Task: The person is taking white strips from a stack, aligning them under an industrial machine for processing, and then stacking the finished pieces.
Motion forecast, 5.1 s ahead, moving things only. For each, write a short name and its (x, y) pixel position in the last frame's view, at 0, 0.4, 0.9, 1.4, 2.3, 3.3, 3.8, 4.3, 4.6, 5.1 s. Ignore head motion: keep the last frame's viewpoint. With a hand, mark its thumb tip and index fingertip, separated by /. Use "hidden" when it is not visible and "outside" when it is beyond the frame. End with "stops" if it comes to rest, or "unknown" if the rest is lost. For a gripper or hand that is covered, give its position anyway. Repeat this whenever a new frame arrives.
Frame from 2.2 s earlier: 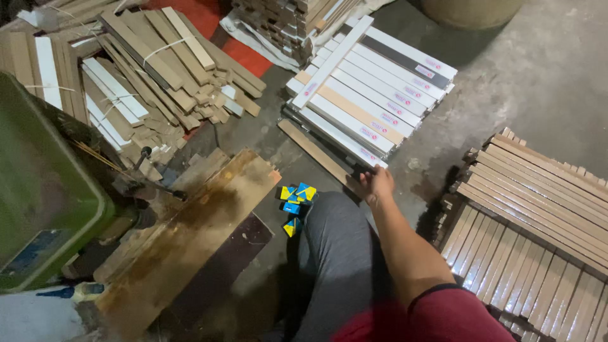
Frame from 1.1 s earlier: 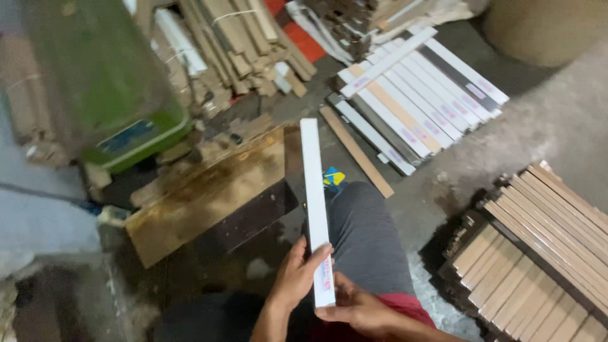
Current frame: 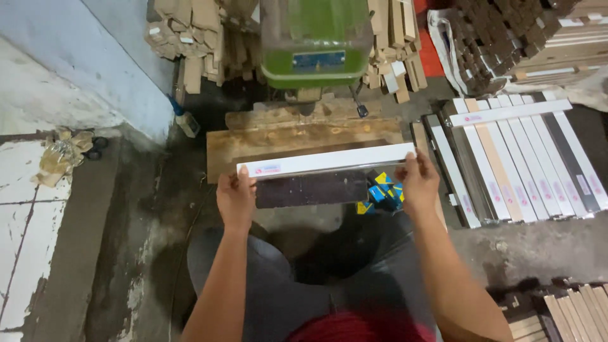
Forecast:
white strip bundle with pink label: (326, 160) (309, 139) (307, 127) stops
drill press feed lever with black knobs: (360, 107) (360, 107) (360, 107) (360, 107) (360, 107) (372, 75) (379, 55) (369, 87) (371, 81) (379, 27)
left hand: (242, 170)/(242, 177) (245, 149)/(231, 149) (243, 132)/(228, 134) (237, 136)/(225, 132) (291, 137)/(286, 126) (294, 136)/(292, 129) (291, 136)/(292, 127) (293, 135)/(292, 125) (292, 136)/(293, 128) (288, 138)/(295, 125)
right hand: (410, 154)/(414, 151) (383, 134)/(382, 138) (386, 125)/(383, 124) (387, 126)/(384, 123) (393, 120)/(394, 120) (351, 44)/(347, 46) (380, 70)/(375, 49) (372, 98)/(370, 90) (373, 90)/(369, 84) (381, 19)/(378, 25)

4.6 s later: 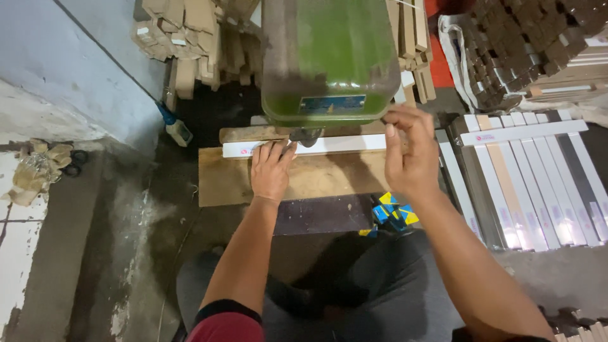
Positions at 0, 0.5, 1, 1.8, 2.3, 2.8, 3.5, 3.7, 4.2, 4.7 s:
white strip bundle with pink label: (312, 147) (310, 147) (308, 146) (310, 145) (338, 145) (346, 143) stops
drill press feed lever with black knobs: (389, 116) (404, 57) (374, 139) (376, 137) (376, 137) (376, 137) (373, 131) (371, 133) (381, 126) (394, 116)
left hand: (293, 156)/(293, 146) (288, 159)/(296, 145) (294, 157)/(295, 147) (230, 153)/(225, 153) (254, 157)/(254, 155) (262, 153)/(262, 148) (297, 156)/(294, 146) (296, 155)/(295, 148) (294, 152)/(294, 145) (291, 152)/(292, 145)
right hand: (391, 126)/(386, 118) (408, 50)/(403, 55) (372, 95)/(369, 91) (393, 145)/(392, 146) (418, 142)/(418, 142) (423, 142)/(425, 142) (373, 138)/(373, 134) (360, 136)/(360, 148) (373, 39)/(369, 41) (396, 139)/(393, 113)

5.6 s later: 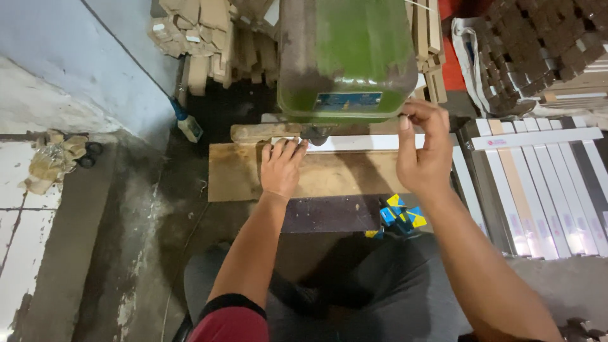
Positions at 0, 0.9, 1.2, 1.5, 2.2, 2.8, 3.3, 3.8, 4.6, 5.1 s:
white strip bundle with pink label: (361, 143) (357, 145) (356, 143) (356, 143) (393, 144) (390, 143) (367, 143) (385, 142) (382, 143) (380, 143)
drill press feed lever with black knobs: (403, 116) (385, 135) (381, 139) (381, 139) (381, 139) (381, 139) (376, 137) (383, 132) (398, 122) (398, 123)
left hand: (297, 155)/(306, 146) (299, 156)/(304, 146) (304, 155)/(305, 144) (269, 149)/(261, 147) (307, 145)/(309, 149) (306, 146)/(306, 149) stops
right hand: (407, 120)/(404, 112) (383, 121)/(376, 121) (443, 139)/(445, 136) (434, 139)/(430, 147) (473, 144)/(465, 149) (466, 144)/(462, 147) (378, 148)/(373, 152) (384, 48)/(373, 50) (399, 139)/(398, 123) (398, 137)/(397, 122)

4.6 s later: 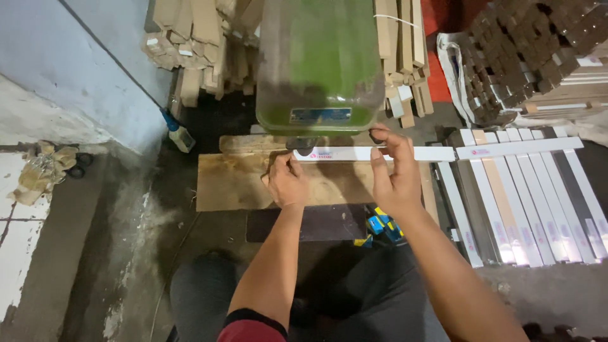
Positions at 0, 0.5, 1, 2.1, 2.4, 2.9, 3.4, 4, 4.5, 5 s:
white strip bundle with pink label: (368, 154) (366, 154) (371, 153) (375, 153) (369, 157) (269, 165) (266, 156) stops
drill press feed lever with black knobs: (377, 135) (377, 137) (391, 98) (362, 150) (362, 150) (362, 150) (362, 150) (366, 149) (367, 150) (361, 151)
left hand: (293, 160)/(291, 160) (293, 157)/(291, 160) (293, 156)/(291, 160) (294, 156)/(291, 161) (287, 160)/(287, 162) (186, 180)/(182, 179) (186, 163)/(180, 163) (291, 168)/(290, 152) (292, 164)/(293, 153) (288, 164)/(291, 152)
right hand: (378, 151)/(376, 136) (376, 149)/(376, 136) (390, 104)/(394, 89) (452, 153)/(454, 153) (449, 162)/(450, 162) (353, 162)/(353, 163) (344, 157)/(349, 164) (377, 146)/(369, 159) (336, 96)/(331, 105) (384, 64)/(380, 46)

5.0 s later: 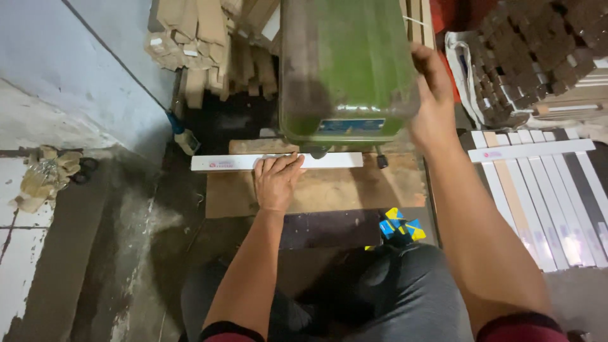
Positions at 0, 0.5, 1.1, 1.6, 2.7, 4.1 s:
white strip bundle with pink label: (276, 161) (277, 161) (277, 160) (279, 160) (278, 161) (241, 163)
drill press feed lever with black knobs: (382, 160) (398, 144) (398, 142) (419, 96) (382, 155) (382, 155)
left hand: (299, 169)/(303, 157) (304, 170)/(304, 159) (304, 169)/(302, 159) (304, 168)/(303, 158) (305, 172)/(302, 155) (166, 167)/(138, 169)
right hand: (410, 70)/(405, 51) (405, 158)/(398, 146) (402, 151)/(400, 142) (419, 102)/(420, 86) (368, 169)/(371, 177) (327, 162)/(330, 162)

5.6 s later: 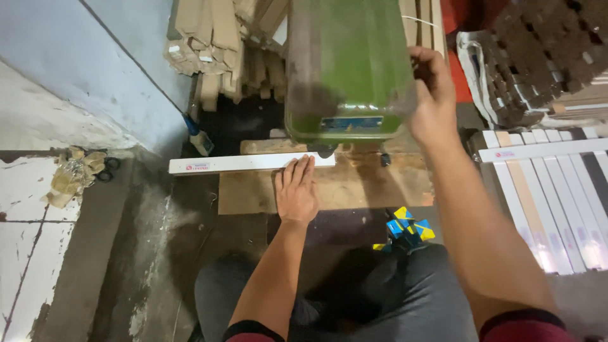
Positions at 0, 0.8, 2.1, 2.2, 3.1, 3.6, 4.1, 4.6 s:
white strip bundle with pink label: (253, 163) (250, 163) (252, 162) (252, 162) (254, 163) (358, 175) (374, 158) (370, 157)
drill press feed lever with black knobs: (414, 65) (398, 140) hidden hidden (390, 154) stops
left hand: (312, 181)/(312, 157) (313, 181)/(313, 157) (313, 181)/(316, 159) (313, 181)/(316, 159) (192, 163)/(175, 170) (297, 186)/(285, 171) (309, 168)/(309, 151) (309, 168)/(308, 152)
right hand: (416, 85)/(409, 56) (405, 162)/(401, 141) (396, 91)/(389, 78) (390, 124)/(386, 117) (335, 163)/(337, 164) (445, 169)/(441, 170) (451, 152)/(458, 151) (401, 149)/(394, 146)

